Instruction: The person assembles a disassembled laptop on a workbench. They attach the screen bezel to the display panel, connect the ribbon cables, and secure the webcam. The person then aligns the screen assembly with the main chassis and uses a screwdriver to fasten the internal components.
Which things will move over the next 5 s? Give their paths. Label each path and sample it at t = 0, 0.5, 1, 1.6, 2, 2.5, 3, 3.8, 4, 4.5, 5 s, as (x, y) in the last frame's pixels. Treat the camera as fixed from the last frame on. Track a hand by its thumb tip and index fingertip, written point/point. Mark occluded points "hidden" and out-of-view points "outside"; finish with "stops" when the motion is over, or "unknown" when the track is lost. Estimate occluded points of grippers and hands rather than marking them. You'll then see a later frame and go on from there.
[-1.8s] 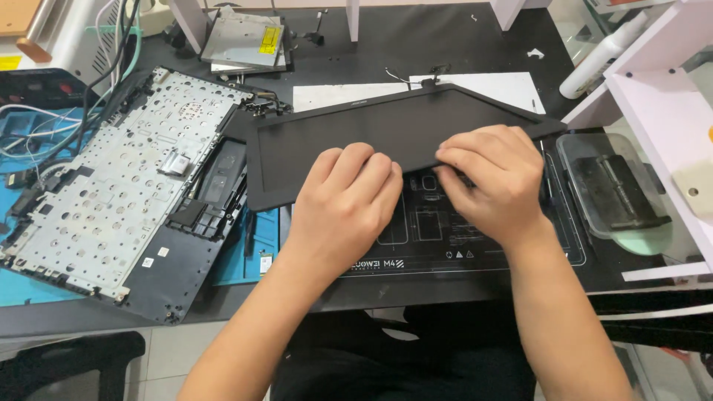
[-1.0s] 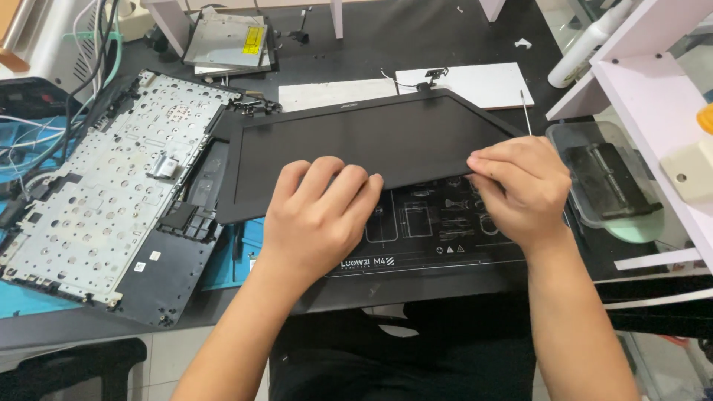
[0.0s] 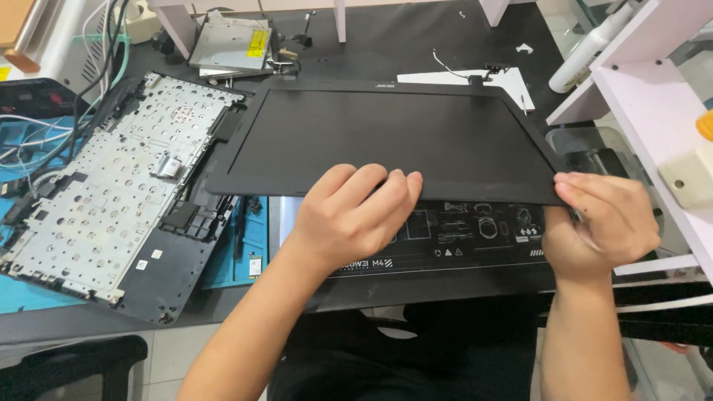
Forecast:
black Acer laptop screen assembly: (384, 136) (411, 132) (397, 136) (392, 141) (396, 142) (423, 141) (397, 146) (387, 138) (384, 140) (377, 143) (356, 147)
left hand: (402, 182)/(409, 178) (409, 186)/(429, 166) (447, 202)/(464, 182) (423, 200)/(432, 190) (448, 226)/(456, 218) (444, 242)/(439, 230) (397, 234)/(389, 226) (411, 213)/(416, 203) (420, 209)/(421, 205) (409, 213)/(409, 213) (406, 226)/(414, 216)
right hand: (551, 175)/(558, 188) (533, 194)/(526, 195) (501, 201)/(504, 201) (514, 172)/(511, 172) (498, 181)/(491, 177) (467, 206)/(468, 210) (511, 184)/(519, 180) (453, 199)/(457, 196) (456, 207)/(457, 204) (481, 208)/(479, 201) (501, 204)/(548, 185)

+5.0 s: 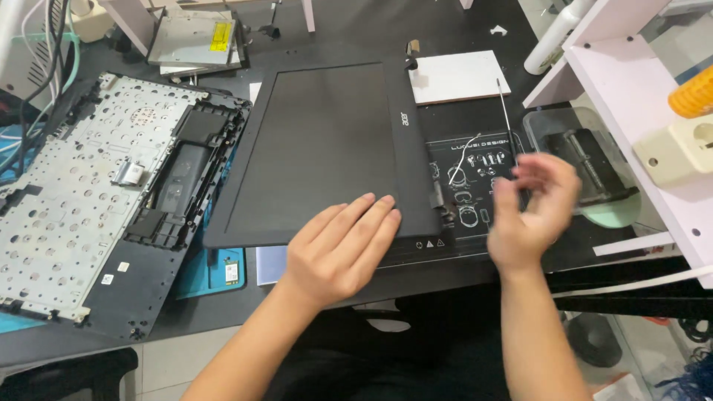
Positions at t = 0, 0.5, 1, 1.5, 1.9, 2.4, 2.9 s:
black Acer laptop screen assembly: (325, 145) (352, 153) (351, 160) (362, 157) (351, 146) (364, 159) (379, 137)
left hand: (382, 223)/(389, 211) (335, 222)/(340, 225) (359, 236)/(365, 232) (342, 326)/(282, 334) (311, 223)/(306, 190) (242, 209)/(273, 174) (267, 131)/(286, 128)
right hand: (477, 194)/(522, 172) (440, 139)/(424, 127) (427, 152)/(419, 144) (430, 160)/(426, 146) (416, 176)/(407, 158) (507, 84)/(513, 61) (510, 115)/(494, 104)

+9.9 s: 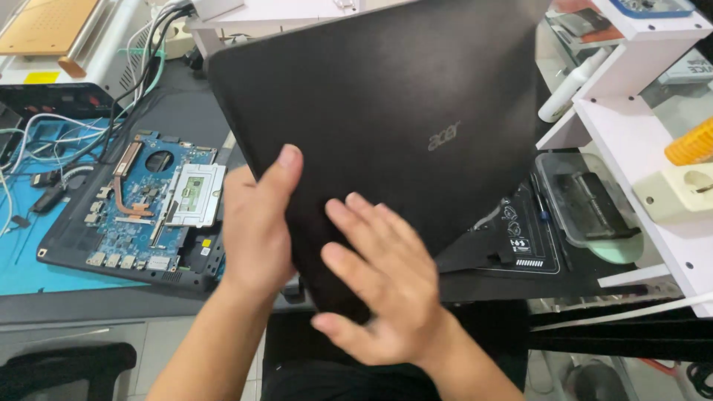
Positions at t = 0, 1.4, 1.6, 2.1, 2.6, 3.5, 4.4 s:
black Acer laptop screen assembly: (396, 134) (382, 207) (380, 207) (374, 212) (379, 215) (405, 198) (420, 61)
laptop keyboard chassis with metal backplate: (474, 247) (474, 247) (474, 247) (474, 247) (474, 247) (393, 231) (404, 79)
left hand: (291, 159)/(322, 162) (298, 183)/(286, 165) (298, 185)/(287, 170) (284, 239)/(265, 216) (286, 285)/(281, 254) (293, 238)/(279, 207) (291, 86)/(265, 54)
right hand: (334, 283)/(357, 225) (461, 190)/(480, 164) (458, 186)/(477, 162) (469, 210)/(492, 190) (506, 244)/(499, 218) (558, 209)/(541, 203) (561, 90)/(542, 81)

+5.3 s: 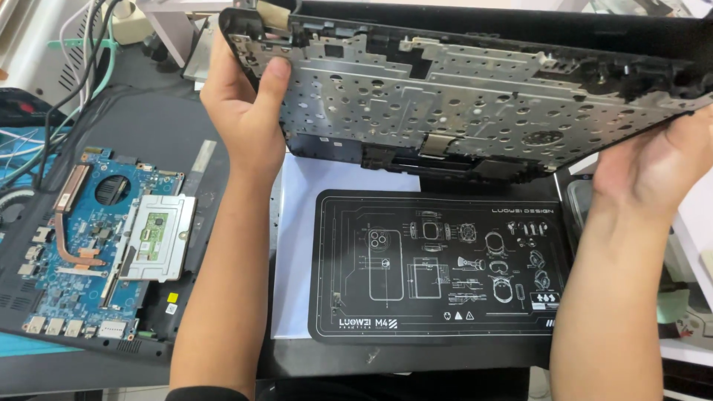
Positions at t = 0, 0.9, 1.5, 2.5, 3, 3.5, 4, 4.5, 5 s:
laptop keyboard chassis with metal backplate: (451, 106) (466, 99) (458, 103) (468, 109) (466, 102) (440, 222) (429, 254) (432, 252) (434, 257)
left hand: (284, 64)/(268, 29) (301, 47)/(290, 20) (286, 46)/(271, 5) (307, 42)/(287, 12) (311, 46)/(273, 14) (318, 140)/(302, 108) (325, 193)/(315, 169) (346, 276)/(322, 225) (340, 366)/(344, 339)
right hand: (701, 85)/(673, 53) (680, 111)/(685, 70) (663, 108)/(689, 56) (695, 110)/(693, 57) (653, 98)/(663, 71) (583, 165)/(621, 136) (525, 208)/(553, 187) (523, 301)/(554, 254) (527, 367)/(533, 349)

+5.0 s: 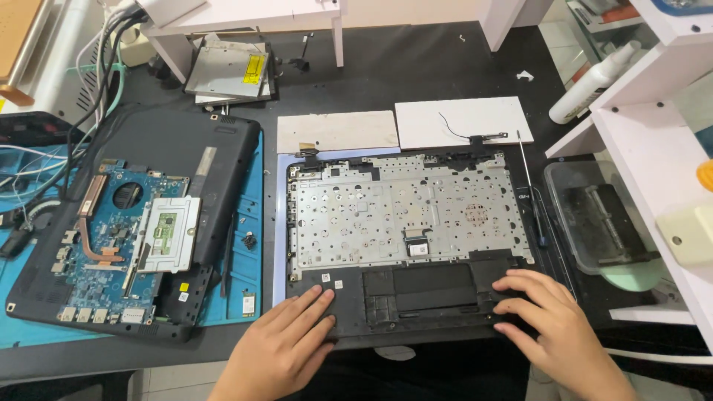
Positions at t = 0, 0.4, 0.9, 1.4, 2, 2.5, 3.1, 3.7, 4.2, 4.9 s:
laptop keyboard chassis with metal backplate: (407, 237) (406, 233) (424, 162) (401, 195) (403, 221) (393, 215) (384, 219) (381, 219) (378, 219) (406, 200)
left hand: (327, 345)/(328, 319) (318, 336)/(320, 316) (299, 204)/(298, 187) (307, 273)/(306, 251) (329, 316)/(321, 287) (472, 210)/(459, 157) (473, 211)/(458, 159) (469, 210)/(455, 157) (463, 209)/(452, 158) (344, 201)/(308, 164)
right hand: (501, 330)/(505, 313) (521, 316)/(530, 301) (584, 161)/(588, 141) (539, 242)/(526, 216) (488, 306)/(494, 264) (498, 177)/(498, 151) (488, 159)/(483, 131) (472, 170)/(476, 142) (466, 167)/(477, 143) (321, 157)/(298, 135)

